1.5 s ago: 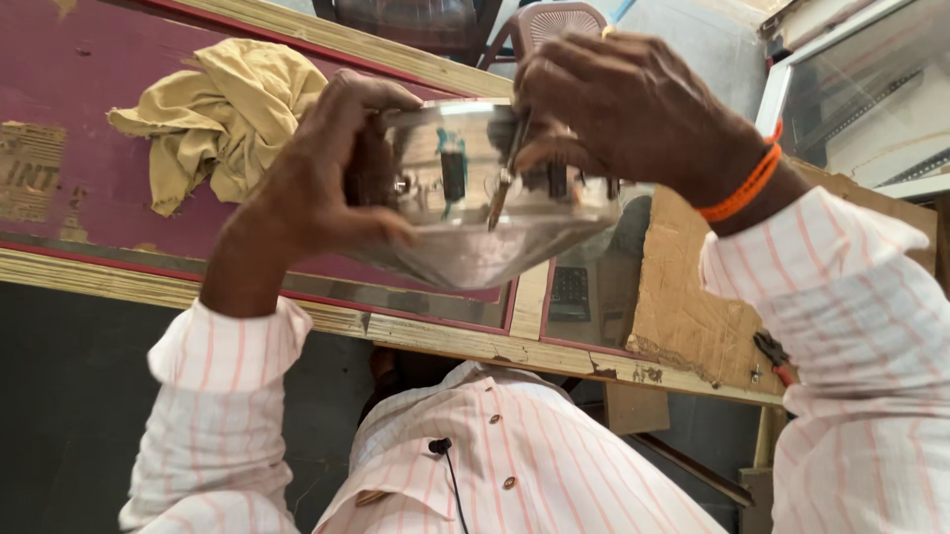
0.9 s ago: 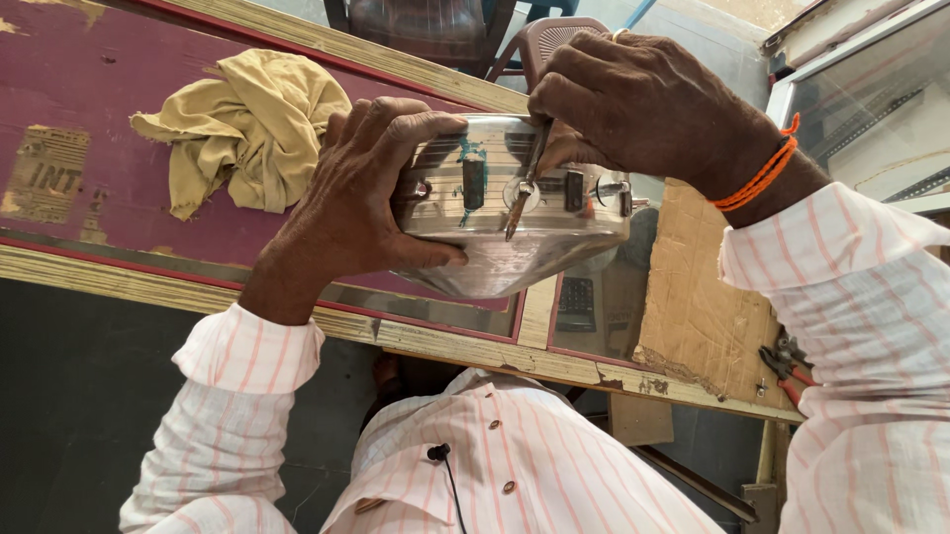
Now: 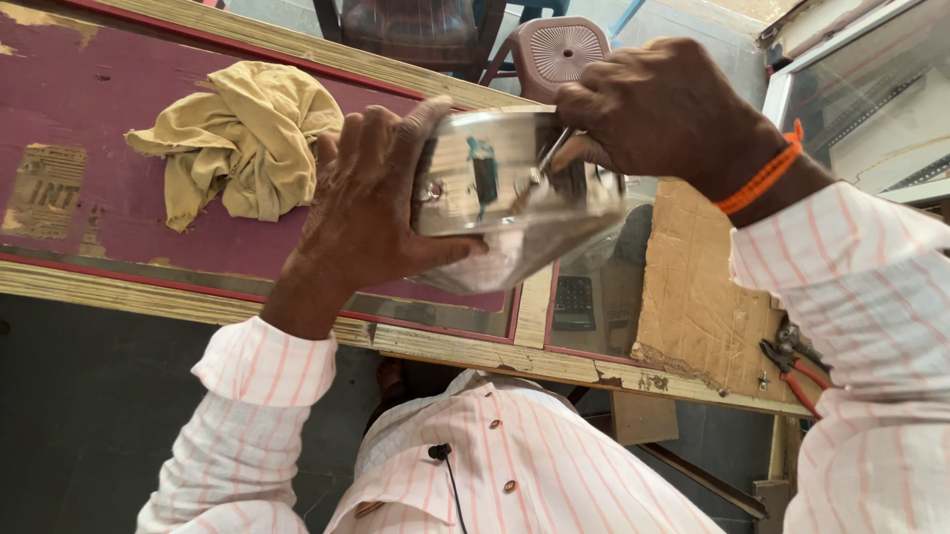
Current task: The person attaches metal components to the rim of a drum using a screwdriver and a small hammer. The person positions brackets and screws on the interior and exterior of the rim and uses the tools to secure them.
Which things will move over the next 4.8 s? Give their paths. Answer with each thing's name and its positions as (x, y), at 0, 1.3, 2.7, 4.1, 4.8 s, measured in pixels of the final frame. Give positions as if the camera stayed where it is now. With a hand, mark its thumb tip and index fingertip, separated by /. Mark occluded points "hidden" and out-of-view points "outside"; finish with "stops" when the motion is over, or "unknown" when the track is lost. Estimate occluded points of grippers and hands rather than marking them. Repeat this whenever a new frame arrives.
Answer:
steel drum shell: (508, 196) (521, 206) (487, 179) (437, 239) (437, 237)
thin metal screwdriver: (555, 153) (626, 206) (617, 217) (486, 253) (593, 270)
left hand: (479, 266)/(446, 107) (483, 268)/(469, 259) (444, 268)/(422, 289) (433, 353)/(444, 327) (450, 297)/(450, 288)
right hand: (553, 170)/(583, 116) (622, 214)/(645, 213) (624, 234)/(620, 240) (473, 287)/(490, 269) (555, 274)/(584, 259)

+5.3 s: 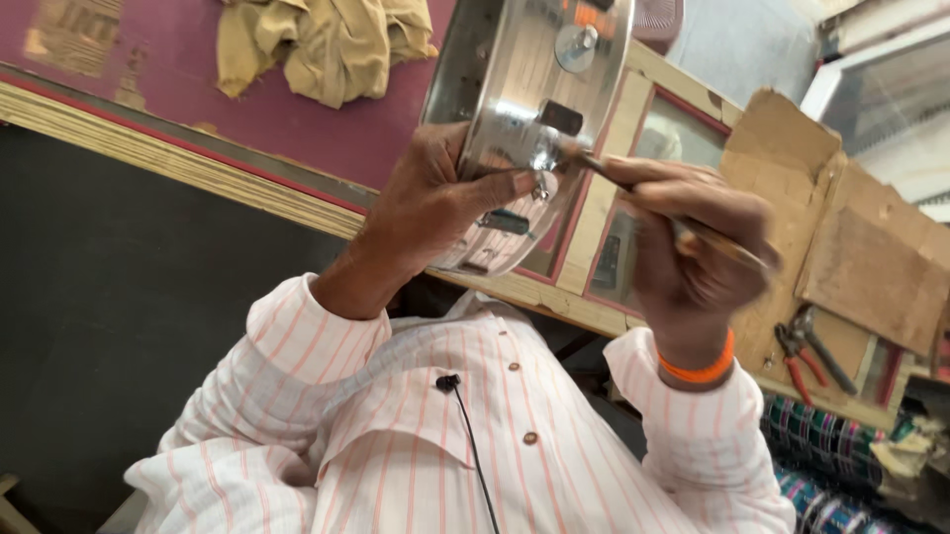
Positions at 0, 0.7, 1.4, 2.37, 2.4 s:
steel drum shell: (527, 119) (507, 102) (517, 115) (467, 45) (477, 47)
thin metal screwdriver: (675, 212) (668, 176) (632, 189) (568, 154) (588, 169)
left hand: (537, 182)/(539, 168) (489, 105)/(496, 139) (498, 102)/(482, 152) (425, 140)/(407, 114) (426, 136)/(410, 121)
right hand: (627, 199)/(655, 206) (654, 199)/(646, 170) (622, 184)/(633, 165) (593, 190)/(602, 168) (603, 203)/(615, 178)

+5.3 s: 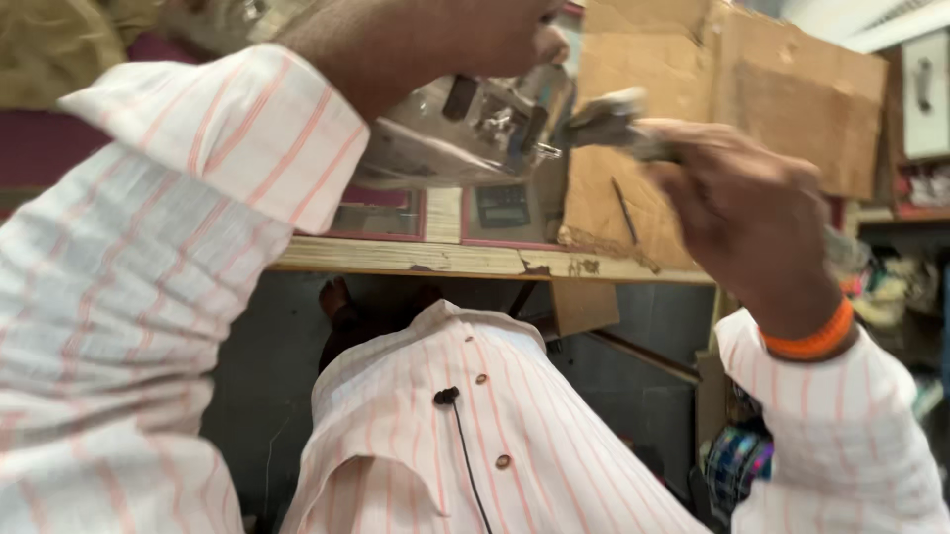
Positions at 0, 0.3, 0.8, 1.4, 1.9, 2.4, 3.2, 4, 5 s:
steel drum shell: (453, 126) (436, 112) (363, 100) (348, 118) (320, 160) (307, 135) (249, 209) (247, 205) (234, 209)
small ball-peen hammer: (675, 151) (712, 120) (662, 218) (601, 244) (677, 158) (589, 159) (363, 134) (407, 151) (501, 123)
left hand: (603, 56)/(560, 14) (601, 53)/(561, 7) outside outside (259, 32)/(205, 93) (160, 48)/(155, 137) (204, 189)/(249, 146) (249, 236)/(270, 216) (249, 251)/(273, 228)
right hand: (687, 162)/(694, 134) (678, 171)/(679, 151) (669, 203)/(686, 184) (584, 233)/(608, 212) (667, 185)/(662, 177) (616, 221)/(622, 153) (442, 221)/(383, 143) (424, 240)/(372, 168) (473, 246)/(412, 193)

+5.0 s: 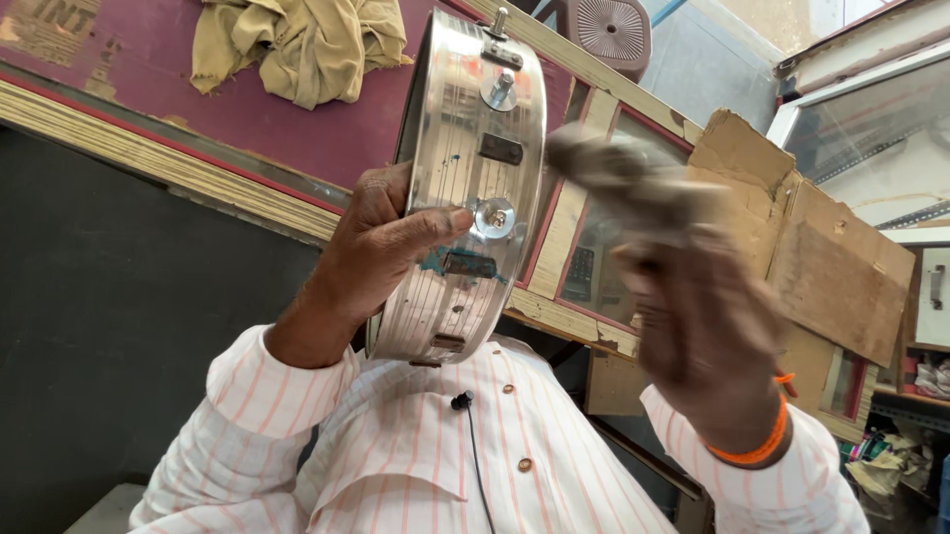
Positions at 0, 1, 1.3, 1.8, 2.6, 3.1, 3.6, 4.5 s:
steel drum shell: (460, 190) (462, 185) (459, 192) (451, 190) (443, 192) (441, 188) (429, 177) (414, 189)
small ball-peen hammer: (646, 200) (616, 206) (554, 221) (603, 213) (619, 209) (622, 229) (627, 195) (540, 213)
left hand: (461, 221)/(472, 214) (464, 219)/(474, 208) (467, 224)/(472, 215) (458, 221)/(467, 213) (449, 220)/(460, 212) (446, 222)/(458, 218) (421, 210)/(442, 209) (406, 216)/(424, 215)
right hand: (630, 266)/(624, 209) (624, 268)/(642, 209) (587, 270)/(592, 204) (619, 267)/(627, 216) (630, 260)/(638, 206) (602, 283)/(606, 241) (623, 234)/(619, 212) (559, 248)/(569, 212)

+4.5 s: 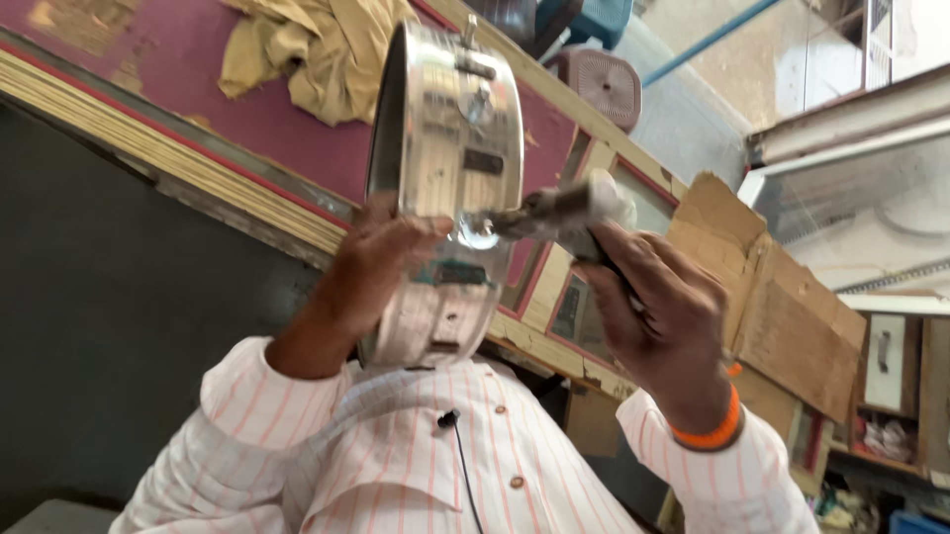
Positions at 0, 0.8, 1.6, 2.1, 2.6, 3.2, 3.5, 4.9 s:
steel drum shell: (442, 196) (445, 200) (445, 192) (448, 196) (439, 198) (436, 195) (437, 193) (458, 184)
small ball-peen hammer: (572, 230) (571, 222) (556, 221) (561, 228) (605, 216) (556, 231) (623, 232) (638, 293)
left hand: (433, 221)/(448, 222) (432, 219)/(450, 221) (446, 226)/(468, 234) (457, 236)/(469, 244) (460, 250)/(456, 249) (458, 249)/(455, 250) (447, 237)/(462, 244) (417, 263)/(446, 245)
right hand: (586, 265)/(598, 232) (583, 258)/(604, 219) (572, 265)/(586, 233) (568, 254)/(580, 222) (591, 254)/(597, 213) (571, 265)/(583, 222) (582, 266)/(588, 219) (651, 285)/(628, 266)

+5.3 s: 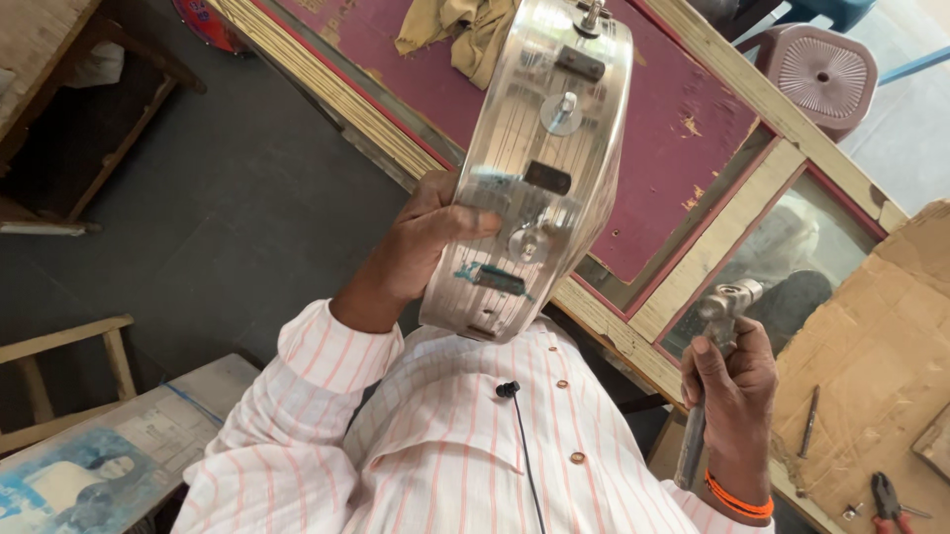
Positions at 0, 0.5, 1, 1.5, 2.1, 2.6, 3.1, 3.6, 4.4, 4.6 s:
steel drum shell: (534, 171) (522, 181) (499, 187) (489, 185) (482, 179) (473, 182) stops
small ball-peen hammer: (712, 349) (776, 325) (627, 256) (579, 242) (662, 285) (562, 242) (653, 259) (676, 272) (601, 254) (565, 247)
left hand: (486, 223)/(517, 216) (491, 200)/(514, 195) (499, 212)/(525, 218) (495, 211)/(522, 219) (489, 210)/(508, 218) (487, 224)/(502, 232) (483, 217)/(487, 232) (483, 215)/(484, 231) (481, 215)/(500, 225) (480, 215)/(493, 227)
right hand: (706, 338)/(708, 322) (766, 332)/(777, 319) (625, 267)/(641, 254) (598, 269)/(611, 246) (638, 295)/(657, 268) (586, 277)/(601, 256) (624, 284)/(639, 263) (642, 287)/(666, 264) (585, 275)/(600, 262) (603, 275)/(612, 252)

